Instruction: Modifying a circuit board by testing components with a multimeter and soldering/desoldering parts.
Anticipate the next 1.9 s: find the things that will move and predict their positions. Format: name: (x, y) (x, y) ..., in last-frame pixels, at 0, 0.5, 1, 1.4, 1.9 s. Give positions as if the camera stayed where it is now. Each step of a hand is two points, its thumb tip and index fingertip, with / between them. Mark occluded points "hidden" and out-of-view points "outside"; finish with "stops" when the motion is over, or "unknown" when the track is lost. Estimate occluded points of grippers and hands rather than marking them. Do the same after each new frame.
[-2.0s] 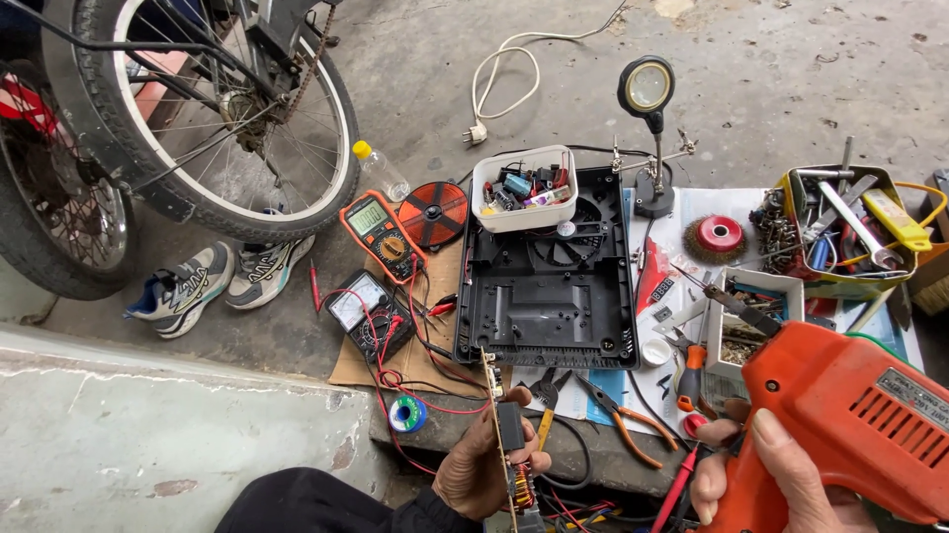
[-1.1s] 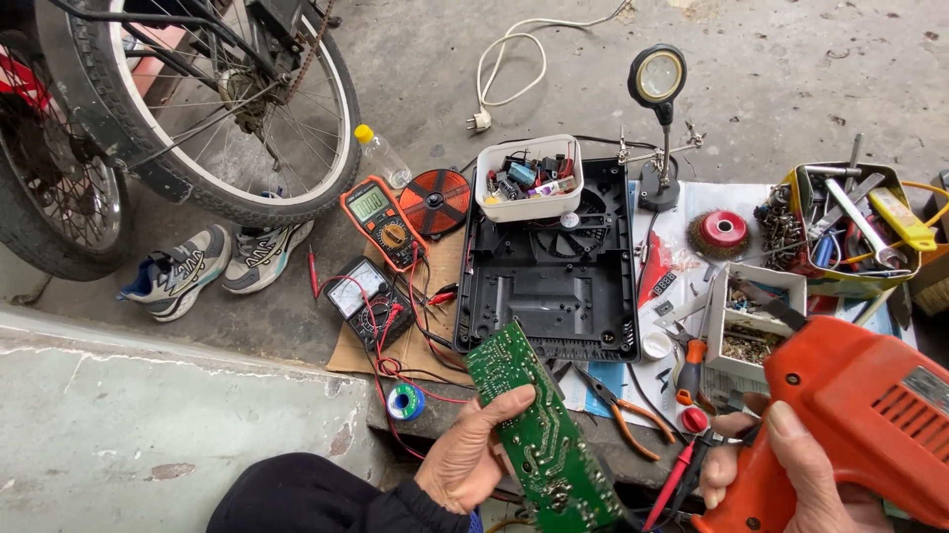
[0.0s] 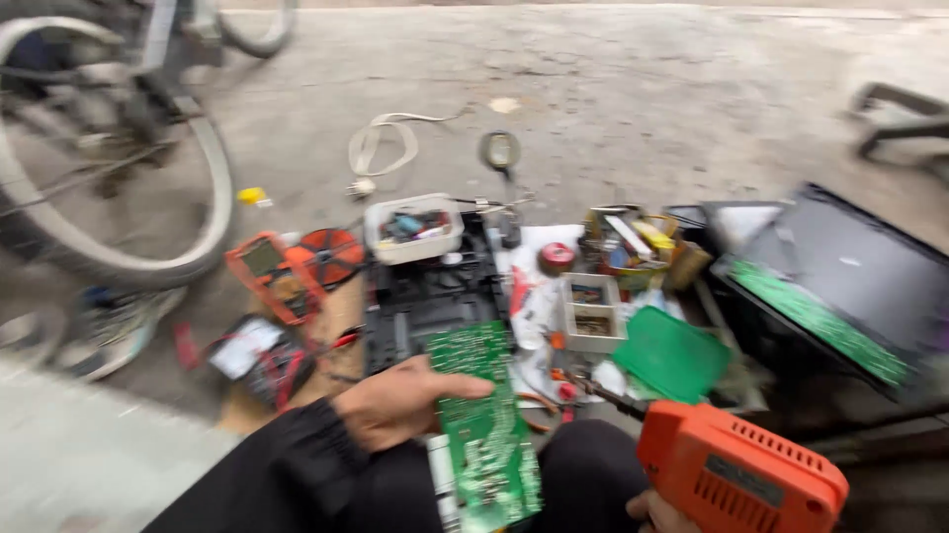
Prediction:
green circuit board: (483, 426) (445, 407) (456, 395) (456, 390) (469, 403)
orange soldering gun: (734, 471) (772, 448) (634, 322) (624, 318) (640, 318)
left hand: (479, 389)/(494, 388) (446, 397)/(456, 396) (449, 356)/(468, 375) (439, 327)/(464, 351) (456, 330)/(474, 348)
right hand: (697, 483)/(706, 497) (720, 448)/(713, 452) (607, 343)/(608, 367) (600, 341)/(604, 366) (612, 339)/(616, 363)

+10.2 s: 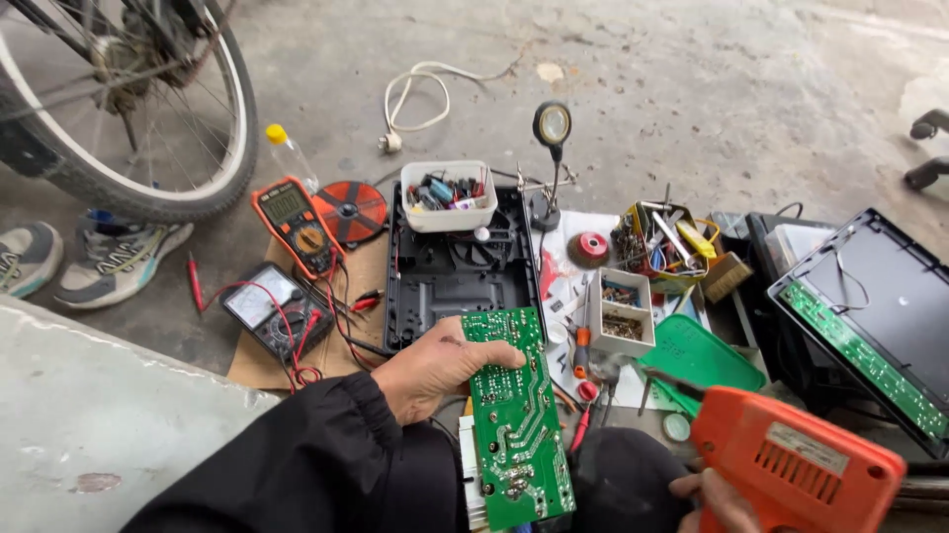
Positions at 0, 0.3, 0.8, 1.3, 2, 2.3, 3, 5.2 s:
green circuit board: (517, 417) (500, 400) (485, 434) (488, 420) (443, 422) (441, 423) (436, 423) (433, 428)
orange soldering gun: (789, 466) (844, 362) (671, 337) (664, 333) (574, 437) (572, 453) (553, 459) hidden
left hand: (512, 361)/(520, 363) (489, 362)/(486, 353) (482, 440)/(492, 383) (475, 433)/(483, 416) (404, 404)/(402, 421) (403, 406)/(406, 416) (406, 406)/(403, 430) (410, 411)/(407, 435)
right hand: (718, 476)/(725, 448) (795, 367)/(790, 354) (619, 349)/(629, 327) (614, 341)/(611, 323) (522, 474)/(558, 393) (523, 482)/(541, 409) (510, 490)/(544, 405) unknown

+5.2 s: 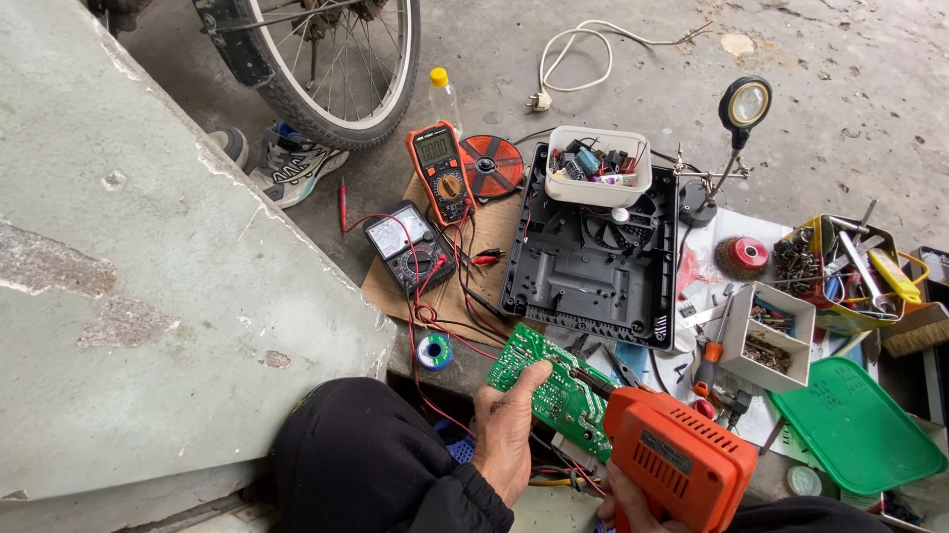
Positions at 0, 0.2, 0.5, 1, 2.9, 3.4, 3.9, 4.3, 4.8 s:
green circuit board: (560, 394) (564, 398) (569, 402) (567, 399) (569, 401) (575, 401) stops
orange soldering gun: hidden hidden (693, 466) (699, 460) (698, 460) (741, 468) outside outside (946, 411)
left hand: (541, 372)/(535, 393) (543, 376)/(542, 388) (544, 380)/(535, 398) (545, 377)/(527, 409) (546, 379)/(528, 412) (550, 379)/(546, 397) (539, 376)/(532, 399) (541, 374)/(541, 385) (546, 373)/(554, 378)

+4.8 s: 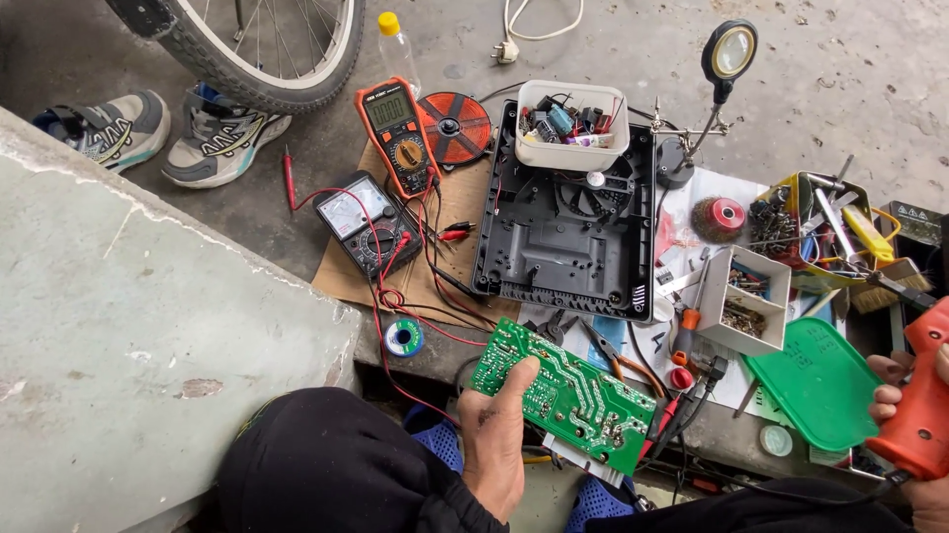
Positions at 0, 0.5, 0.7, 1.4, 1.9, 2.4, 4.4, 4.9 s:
green circuit board: (565, 397) (556, 391) (558, 392) (578, 412) (572, 401) (565, 390) (598, 418) (576, 449)
orange soldering gun: (925, 385) (922, 385) (921, 384) (914, 389) (907, 396) (894, 406) (825, 398) (800, 468)
left hand: (527, 371)/(536, 375) (549, 380)/(545, 349) (544, 376)/(547, 367) (536, 376)/(539, 382) (552, 379)/(553, 358) (558, 377)/(544, 341) (550, 369)/(562, 369) (547, 384)/(568, 382)
right hand: (943, 358)/(905, 356) (933, 346)/(898, 350) (930, 348)/(897, 348) (934, 355)/(897, 355) (883, 352)/(885, 371) (891, 345)/(888, 364) (799, 393)/(763, 383) (752, 482)/(750, 437)

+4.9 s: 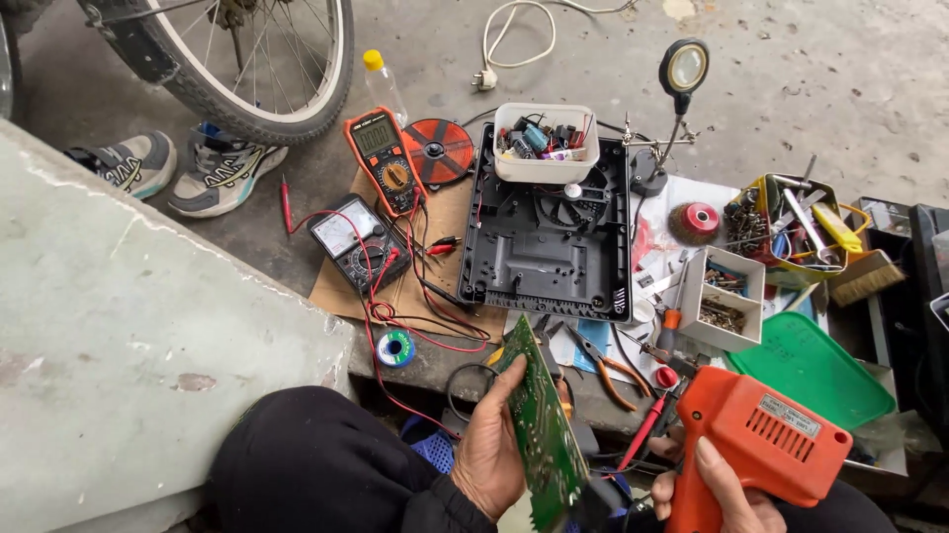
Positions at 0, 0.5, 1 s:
green circuit board: (543, 423) (540, 416) (522, 393)
orange soldering gun: (753, 437) (741, 450) (728, 464)
left hand: (515, 366)/(536, 365) (541, 404)/(543, 396) (511, 376)/(515, 383)

